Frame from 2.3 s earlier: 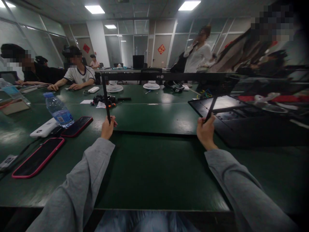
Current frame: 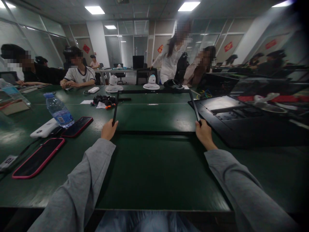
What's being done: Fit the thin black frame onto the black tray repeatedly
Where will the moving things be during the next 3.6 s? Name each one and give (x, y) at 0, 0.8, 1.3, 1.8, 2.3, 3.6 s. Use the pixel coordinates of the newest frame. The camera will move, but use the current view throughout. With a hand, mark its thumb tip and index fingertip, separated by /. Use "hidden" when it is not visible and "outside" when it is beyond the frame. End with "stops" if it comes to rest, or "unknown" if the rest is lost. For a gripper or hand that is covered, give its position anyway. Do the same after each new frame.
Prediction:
thin black rectangular frame: (156, 112) (155, 120) stops
left hand: (118, 121)/(116, 121) (116, 121)/(118, 126) (122, 121)/(117, 119) (128, 129)/(123, 122) (127, 129)/(123, 122) (129, 131)/(127, 125)

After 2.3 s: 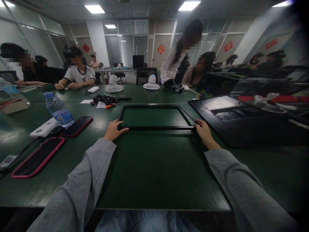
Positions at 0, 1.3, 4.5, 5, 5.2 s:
thin black rectangular frame: (155, 117) (154, 117) (155, 99) (159, 112) (158, 113)
left hand: (127, 129)/(123, 122) (128, 131)/(127, 125) (125, 121)/(122, 118) (135, 127)/(133, 124) (135, 128)/(133, 125)
right hand: (195, 124)/(195, 119) (194, 125)/(193, 121) (209, 114)/(204, 112) (200, 121)/(200, 119) (198, 122)/(199, 120)

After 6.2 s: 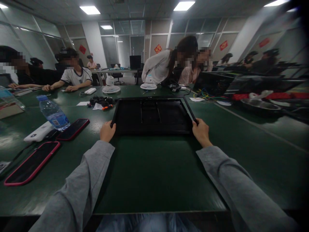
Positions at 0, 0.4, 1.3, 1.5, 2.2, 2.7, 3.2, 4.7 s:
right hand: (194, 122)/(194, 119) (193, 122)/(194, 119) (190, 123)/(191, 117) (190, 123)/(191, 117) (188, 122)/(188, 116) stops

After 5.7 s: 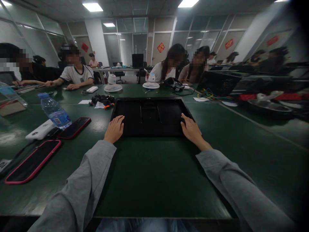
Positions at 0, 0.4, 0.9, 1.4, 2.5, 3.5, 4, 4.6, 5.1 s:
left hand: (123, 124)/(125, 117) (121, 125)/(125, 118) (121, 125)/(126, 118) (122, 125)/(126, 119) (122, 124)/(126, 119) (130, 126)/(133, 119) (130, 127)/(133, 120) (133, 129)/(135, 123) (134, 129)/(135, 122)
right hand: (182, 122)/(182, 113) (183, 123)/(182, 113) (183, 123)/(181, 114) (183, 123)/(180, 115) (182, 123)/(180, 115) (181, 122)/(179, 113) (170, 126)/(171, 115) (167, 130)/(164, 124) (167, 130)/(164, 124)

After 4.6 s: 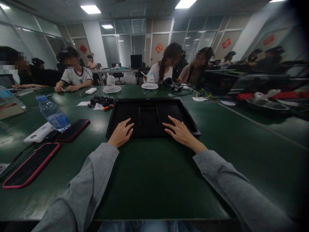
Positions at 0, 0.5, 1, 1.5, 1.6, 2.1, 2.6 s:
left hand: (132, 130)/(134, 124) (133, 130)/(134, 123) (129, 126)/(132, 121) (122, 124)/(118, 116) (122, 124)/(118, 117) (111, 121)/(109, 119) (111, 121)/(111, 122)
right hand: (166, 131)/(163, 124) (165, 130)/(162, 124) (168, 127)/(167, 118) (180, 122)/(181, 115) (180, 122)/(181, 115) (191, 120)/(193, 116) (191, 122)/(192, 117)

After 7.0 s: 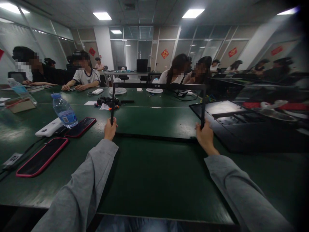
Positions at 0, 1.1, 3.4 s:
thin black rectangular frame: (157, 111) (155, 123) (152, 101)
black plastic tray: (239, 124) (239, 124) (216, 121)
left hand: (116, 119)/(115, 118) (118, 125)/(117, 124) (127, 123)/(125, 122)
right hand: (196, 125)/(201, 119) (194, 129)/(195, 125) (221, 142)/(246, 136)

